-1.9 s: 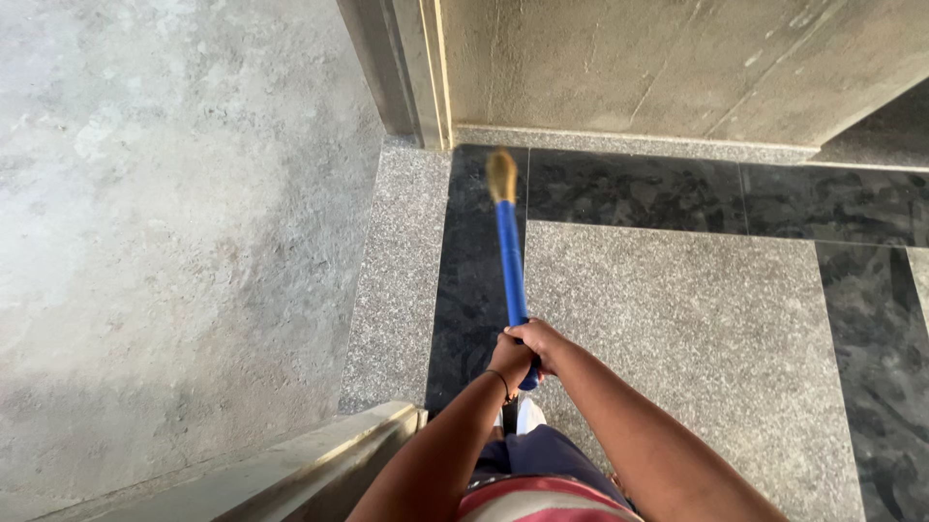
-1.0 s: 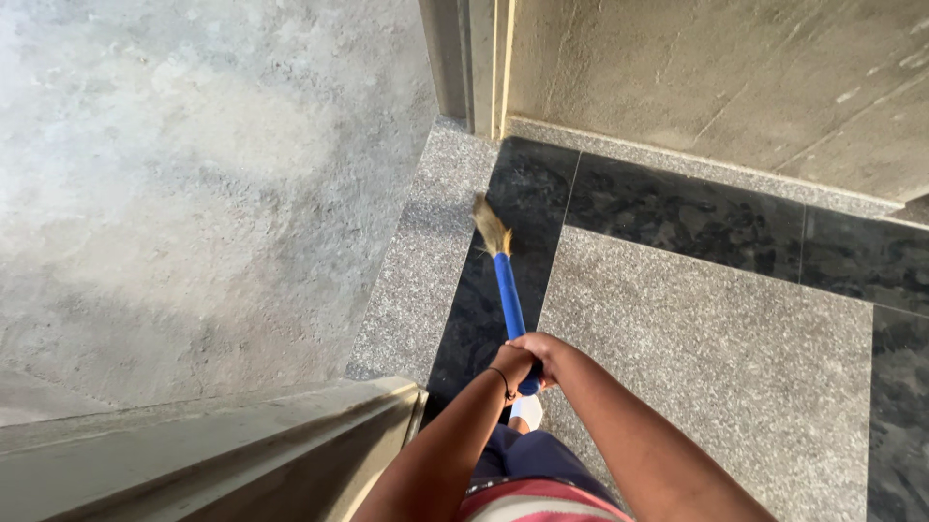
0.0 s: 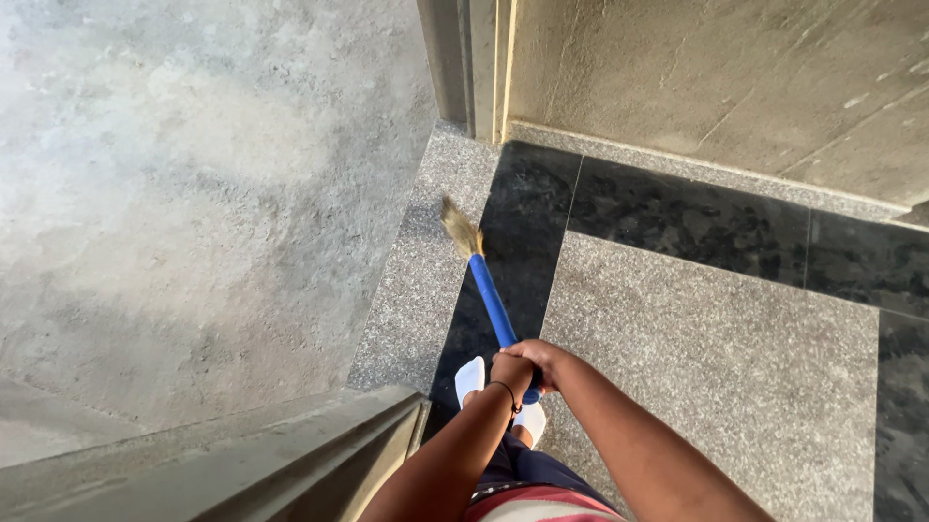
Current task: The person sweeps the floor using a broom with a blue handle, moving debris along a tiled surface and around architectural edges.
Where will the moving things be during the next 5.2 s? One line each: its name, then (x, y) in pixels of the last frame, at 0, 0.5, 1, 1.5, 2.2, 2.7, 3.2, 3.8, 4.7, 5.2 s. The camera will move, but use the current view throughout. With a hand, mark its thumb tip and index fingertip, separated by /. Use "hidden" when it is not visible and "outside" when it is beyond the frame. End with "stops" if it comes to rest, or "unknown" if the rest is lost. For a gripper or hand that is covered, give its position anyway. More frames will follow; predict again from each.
grass broom with blue handle: (489, 294) (517, 300) (501, 279) (471, 220) (514, 243) (477, 190) (498, 185) (472, 212) (504, 233) (515, 236)
left hand: (526, 361)/(512, 361) (535, 369)/(531, 366) (527, 342)/(528, 343) (509, 252)/(512, 252) (529, 276)/(533, 276) (514, 222)/(517, 223) (505, 232)/(510, 237) (491, 259)/(492, 261) (512, 293)/(514, 298) (492, 298)/(496, 301)
right hand: (502, 348)/(500, 362) (513, 353)/(511, 372) (504, 323)/(503, 340) (485, 243)/(487, 262) (509, 268)/(510, 283) (494, 216)/(497, 234) (489, 215)/(489, 234) (474, 240)/(473, 260) (492, 265)/(483, 282) (483, 261)/(485, 280)

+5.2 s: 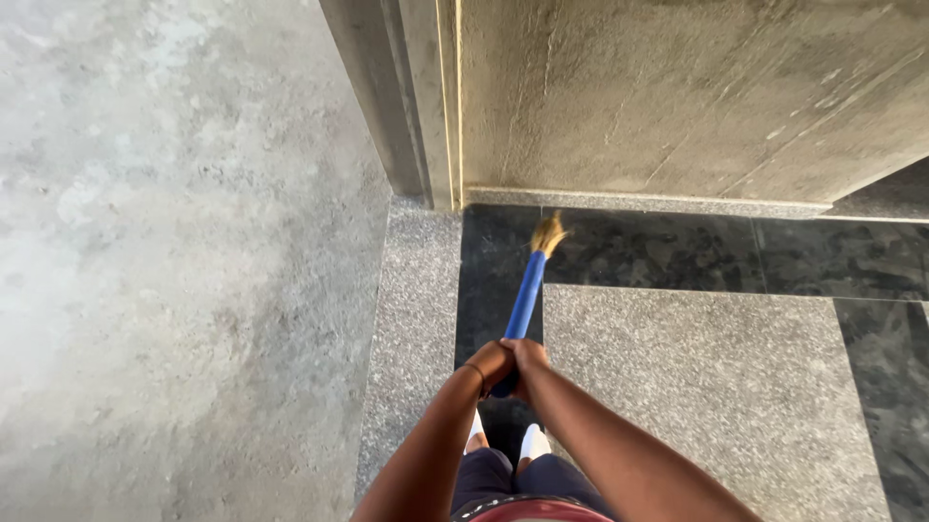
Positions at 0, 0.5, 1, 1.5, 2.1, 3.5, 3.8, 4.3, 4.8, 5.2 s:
grass broom with blue handle: (525, 300) (543, 308) (546, 333) (525, 297) (533, 327) (533, 347) (578, 373) (532, 312) (561, 339) (607, 328)
left hand: (513, 367)/(516, 366) (539, 369)/(538, 369) (540, 429)/(539, 424) (556, 378)/(550, 374) (535, 425)/(529, 418) (485, 447)/(496, 436) (515, 442)/(526, 434) (527, 382)/(523, 382) (526, 392)/(524, 398) (552, 363)/(546, 366)
right hand: (502, 337)/(505, 352) (530, 344)/(522, 358) (528, 383)/(524, 400) (530, 342)/(531, 359) (520, 372)/(512, 385) (498, 426)/(500, 398) (547, 401)/(534, 402) (533, 367)/(524, 367) (534, 374)/(519, 374) (552, 346)/(555, 347)

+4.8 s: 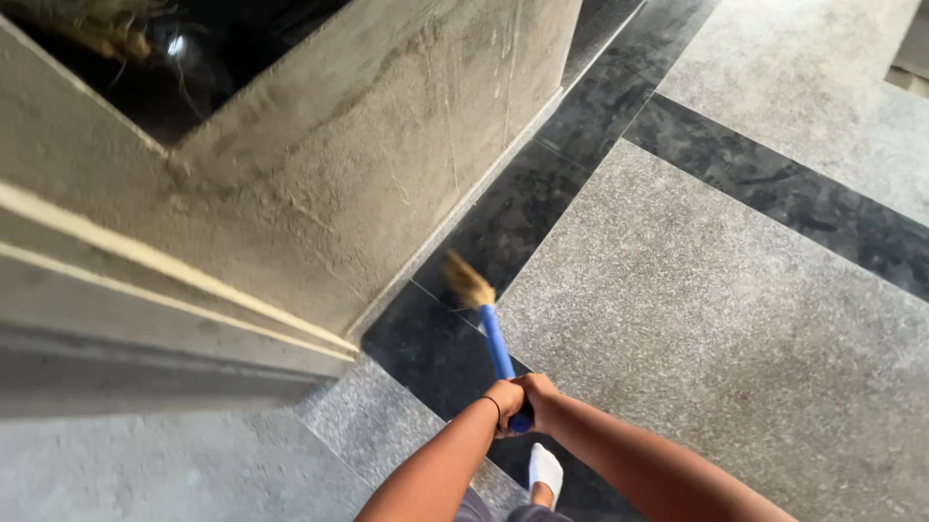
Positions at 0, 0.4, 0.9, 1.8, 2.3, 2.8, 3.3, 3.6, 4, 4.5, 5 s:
grass broom with blue handle: (495, 339) (506, 299) (478, 314) (413, 355) (487, 287) (453, 302) (473, 296) (431, 300) (449, 344) (429, 395) (399, 412)
left hand: (521, 395)/(526, 399) (509, 361)/(510, 365) (489, 378)/(491, 385) (409, 420)/(414, 425) (477, 343)/(483, 347) (476, 354)/(481, 357) (459, 353)/(463, 361) (428, 364)/(430, 370) (425, 393)/(423, 401) (373, 402)/(379, 392) (345, 447)/(343, 449)
right hand: (508, 382)/(502, 394) (496, 351)/(498, 348) (480, 361)/(477, 365) (396, 405)/(395, 410) (466, 325)/(463, 334) (464, 336)/(456, 355) (448, 338)/(446, 345) (419, 351)/(424, 352) (418, 380)/(412, 387) (387, 387)/(387, 384) (358, 414)/(344, 410)

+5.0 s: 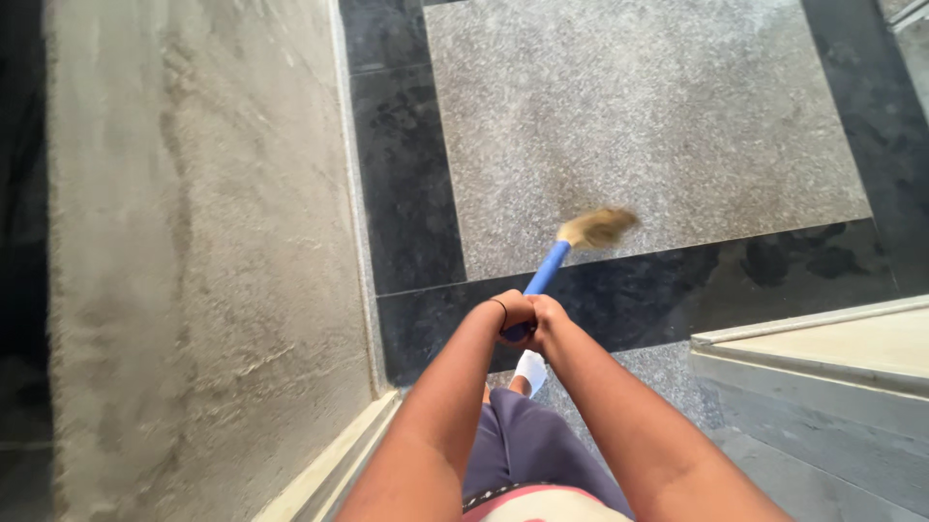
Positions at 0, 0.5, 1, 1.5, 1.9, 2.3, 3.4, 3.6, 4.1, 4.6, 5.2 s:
grass broom with blue handle: (550, 265) (580, 246) (532, 330) (471, 339) (468, 347) (470, 368) (472, 306) (482, 299) (461, 368) (448, 338) (457, 313)
left hand: (545, 320)/(539, 326) (533, 318)/(525, 307) (471, 362)/(469, 360) (390, 377)/(392, 370) (403, 385)/(401, 388) (390, 409)/(393, 390) (420, 356)/(417, 356) (416, 357)/(415, 340) (393, 392)/(387, 391) (381, 383)/(378, 383) (369, 360)/(375, 339)
right hand: (522, 298)/(506, 307) (526, 286)/(522, 289) (477, 334)/(455, 336) (403, 354)/(415, 355) (413, 365)/(403, 368) (410, 381)/(412, 377) (426, 330)/(426, 326) (422, 332)/(426, 323) (410, 365)/(404, 361) (397, 351)/(393, 349) (386, 323)/(403, 317)

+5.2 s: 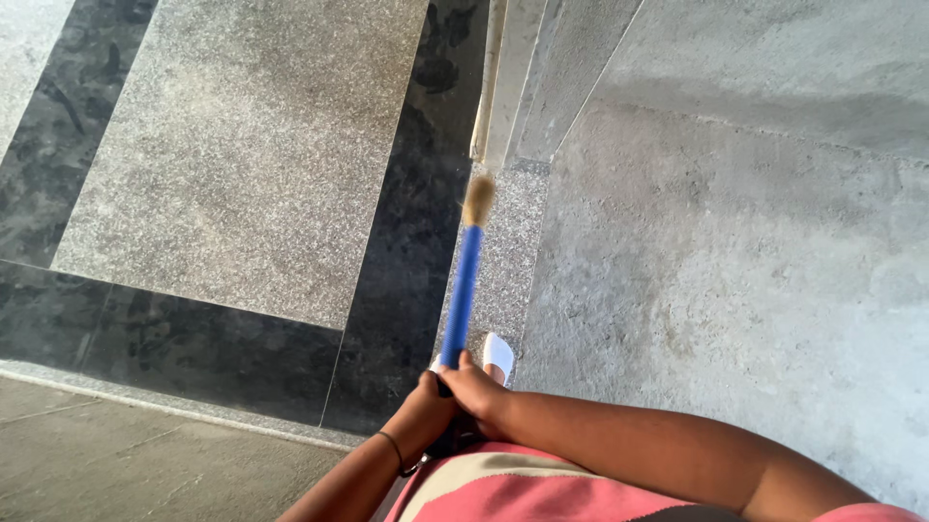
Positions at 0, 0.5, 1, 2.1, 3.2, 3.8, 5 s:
grass broom with blue handle: (462, 297) (451, 301) (462, 220) (462, 223) (519, 170) (534, 129) (526, 95)
left hand: (463, 396)/(447, 384) (467, 371)/(470, 369) (478, 296)/(474, 285) (476, 295)/(471, 293) (545, 240)/(527, 241) (549, 212)/(520, 209) (539, 166)/(519, 163)
right hand: (438, 366)/(442, 351) (440, 352)/(440, 352) (443, 272)/(443, 284) (448, 276)/(457, 281) (515, 215)/(515, 226) (527, 171)/(523, 182) (512, 135)/(507, 149)

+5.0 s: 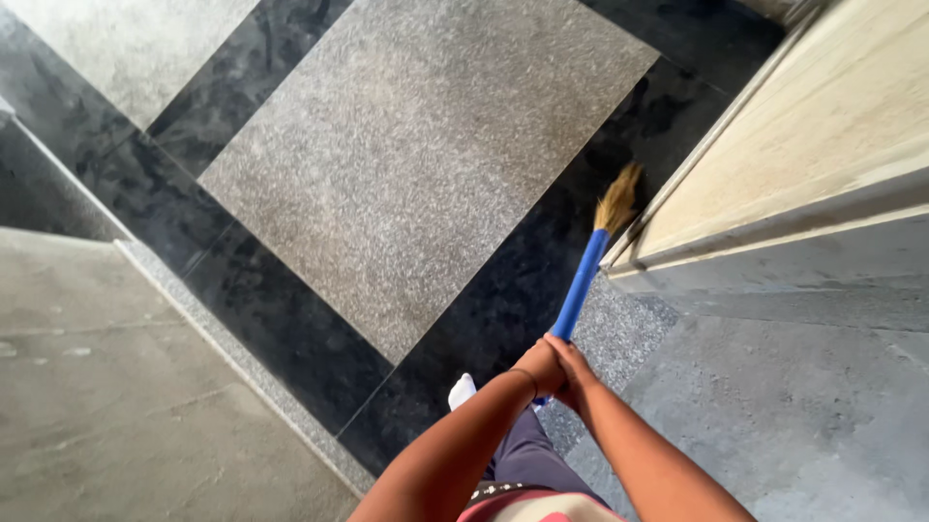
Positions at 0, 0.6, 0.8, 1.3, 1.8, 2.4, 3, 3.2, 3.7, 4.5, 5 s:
grass broom with blue handle: (579, 287) (563, 242) (596, 216) (568, 271) (552, 258) (479, 288) (529, 287) (493, 278) (542, 229) (542, 217) (604, 204)
left hand: (564, 372)/(547, 349) (600, 331)/(563, 312) (607, 318)/(578, 298) (593, 349)/(572, 343) (547, 356)/(526, 343) (515, 368)/(502, 364) (509, 372)/(493, 362) (492, 362)/(475, 358) (526, 345)/(507, 330) (537, 313)/(519, 304) (569, 279)/(551, 265)
right hand: (545, 332)/(537, 340) (571, 302)/(566, 309) (584, 279)/(579, 287) (564, 325)/(565, 333) (527, 325)/(530, 322) (484, 350)/(485, 351) (490, 342)/(490, 348) (470, 340)/(478, 339) (510, 310)/(519, 303) (520, 278)/(521, 283) (558, 250)/(551, 260)

